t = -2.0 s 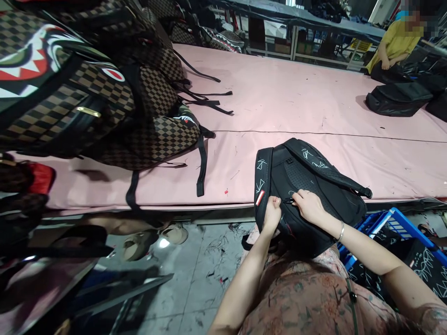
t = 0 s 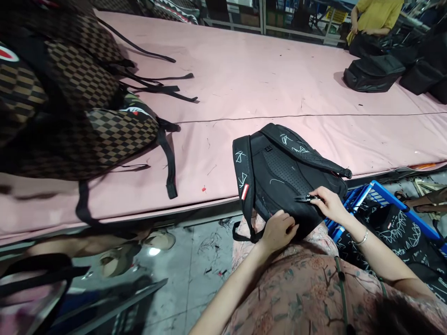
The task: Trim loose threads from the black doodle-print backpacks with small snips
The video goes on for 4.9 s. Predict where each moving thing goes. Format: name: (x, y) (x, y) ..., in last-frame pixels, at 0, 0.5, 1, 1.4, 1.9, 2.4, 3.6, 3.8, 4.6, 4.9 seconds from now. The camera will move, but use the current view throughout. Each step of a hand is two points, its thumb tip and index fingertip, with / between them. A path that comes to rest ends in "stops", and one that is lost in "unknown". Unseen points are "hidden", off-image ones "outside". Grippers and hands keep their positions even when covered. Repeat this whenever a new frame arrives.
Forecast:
small red-handled thread snips: (309, 199) (312, 214) (308, 213) (283, 188) (252, 169) (251, 167) (326, 160) (337, 172) (318, 206) (313, 214)
left hand: (298, 224)/(294, 229) (291, 226)/(293, 230) (277, 213)/(279, 220) (245, 195)/(242, 203) (228, 187)/(226, 201) (226, 184)/(224, 198) (292, 245)/(299, 220) (285, 236)/(296, 215) (252, 234)/(272, 213) (301, 193)/(297, 188)
right hand: (312, 199)/(309, 197) (313, 218)/(311, 217) (309, 217)/(309, 216) (287, 188)/(285, 186) (253, 169)/(253, 168) (251, 167)/(252, 166) (317, 166)/(317, 161) (332, 175)/(332, 175) (309, 207)/(314, 208) (303, 216)/(307, 217)

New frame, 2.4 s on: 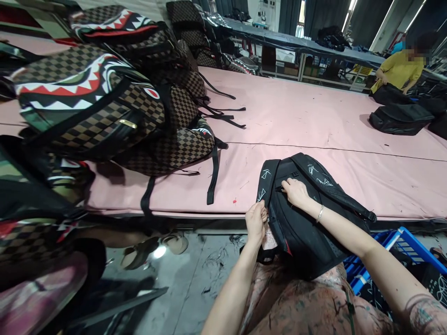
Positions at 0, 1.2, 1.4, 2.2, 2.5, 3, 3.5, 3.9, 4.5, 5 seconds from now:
black doodle-print backpack: (313, 216) (309, 213) (312, 212) (313, 215) (319, 216) (324, 216) (329, 216) (331, 215) (317, 209) (316, 210)
small red-handled thread snips: (283, 189) (354, 195) (366, 208) (346, 241) (339, 248) (353, 223) (364, 230) (351, 243) (343, 240) (346, 238)
left hand: (265, 201)/(259, 213) (312, 280)/(323, 253) (306, 268)/(320, 245) (277, 256)/(298, 238) (329, 223)/(325, 217) (328, 208)/(327, 214) (330, 213)/(329, 226) (346, 249)/(342, 225) (331, 232)/(330, 233) (326, 230)/(324, 236)
right hand: (284, 190)/(284, 188) (345, 198)/(345, 194) (360, 211)/(359, 211) (337, 240)/(341, 242) (329, 248)/(333, 250) (351, 223)/(347, 219) (363, 230)/(356, 231) (344, 250)/(340, 241) (333, 246)/(332, 243) (350, 244)/(345, 234)

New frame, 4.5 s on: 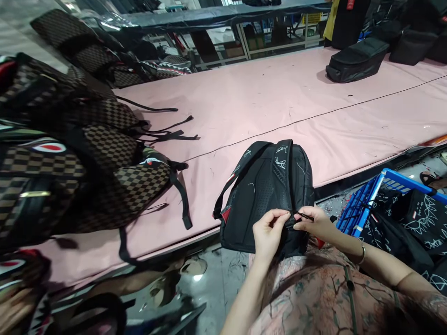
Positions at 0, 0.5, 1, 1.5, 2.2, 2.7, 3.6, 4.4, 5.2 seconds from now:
small red-handled thread snips: (303, 216) (304, 214) (300, 213) (305, 223) (297, 227) (302, 214) (295, 231) (298, 203) (300, 204)
left hand: (287, 215)/(288, 216) (280, 215)/(282, 221) (282, 214)/(283, 220) (265, 202)/(275, 213) (278, 217)/(277, 219) (282, 220)/(281, 225) (282, 200)/(275, 210) (277, 198)/(279, 201) (279, 198)/(284, 200)
right hand: (291, 227)/(295, 223) (306, 219)/(304, 210) (302, 217)/(301, 211) (299, 236)/(295, 215) (293, 229)/(289, 224) (302, 219)/(303, 215) (297, 230)/(294, 223) (302, 206)/(301, 200) (300, 207)/(297, 204)

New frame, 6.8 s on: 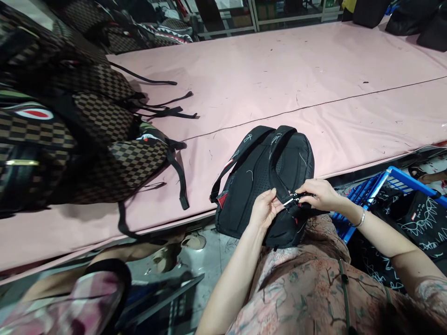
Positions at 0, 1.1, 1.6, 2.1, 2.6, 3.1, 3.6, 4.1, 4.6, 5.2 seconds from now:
small red-handled thread snips: (295, 197) (315, 199) (296, 208) (296, 216) (298, 218) (304, 212) (307, 209) (303, 202) (308, 212) (307, 210)
left hand: (278, 189)/(281, 193) (268, 189)/(271, 194) (282, 210)/(281, 205) (282, 222)/(290, 220) (284, 222)/(286, 223) (293, 212)/(291, 215) (298, 217)/(296, 213) (294, 209)/(287, 216) (289, 204)/(279, 216) (290, 205)/(281, 215)
right hand: (299, 200)/(298, 196) (302, 196)/(305, 203) (288, 214)/(288, 212) (296, 220)/(290, 221) (295, 221)/(292, 222) (298, 214)/(298, 219) (300, 211)/(296, 209) (294, 203)/(296, 208) (311, 218)/(308, 210) (309, 216)/(307, 208)

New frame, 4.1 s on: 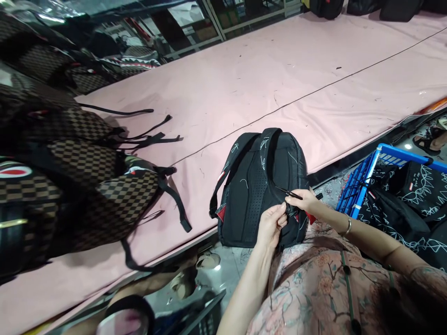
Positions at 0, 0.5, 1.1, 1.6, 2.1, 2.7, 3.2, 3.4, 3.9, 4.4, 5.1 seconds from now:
black doodle-print backpack: (263, 189) (262, 188) (262, 187) (262, 187) (262, 186) (264, 187) (262, 186) (260, 188) (258, 190) (255, 192) (253, 195)
small red-handled thread snips: (296, 196) (302, 205) (301, 204) (301, 203) (312, 199) (312, 204) (306, 199) (296, 205) (301, 211) (312, 217) (299, 213)
left hand: (287, 205)/(283, 214) (281, 202)/(275, 215) (283, 202)/(276, 214) (282, 202)/(275, 215) (283, 202)/(280, 213) (290, 208)/(288, 205) (287, 210)/(285, 212) (277, 212)/(277, 211) (271, 213)/(274, 210) (269, 227)/(271, 219) (168, 233)/(184, 224)
right hand: (287, 199)/(291, 204) (306, 210)/(301, 203) (304, 209)/(300, 202) (303, 209)/(301, 201) (306, 203)/(304, 199) (305, 208)/(304, 206) (298, 202)/(295, 200) (288, 211)/(284, 205) (297, 214)/(297, 213) (298, 218)/(302, 219) (290, 219)/(294, 220)

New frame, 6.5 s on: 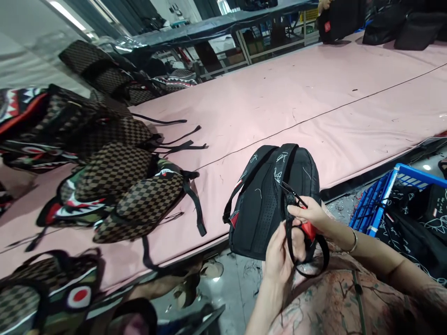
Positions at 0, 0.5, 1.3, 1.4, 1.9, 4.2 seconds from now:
black doodle-print backpack: (275, 203) (276, 203) (279, 201) (280, 201) (283, 202) (254, 158)
small red-handled thread snips: (301, 204) (308, 203) (328, 203) (332, 206) (333, 203) (320, 142)
left hand: (290, 226)/(298, 227) (282, 224)/(278, 217) (199, 253)/(230, 262) (267, 227)/(274, 227) (311, 197)/(312, 209) (189, 195)/(189, 185)
right hand: (287, 211)/(296, 212) (299, 206)/(294, 203) (326, 197)/(319, 198) (329, 198)/(324, 202) (333, 196)/(327, 198) (297, 143)/(304, 148)

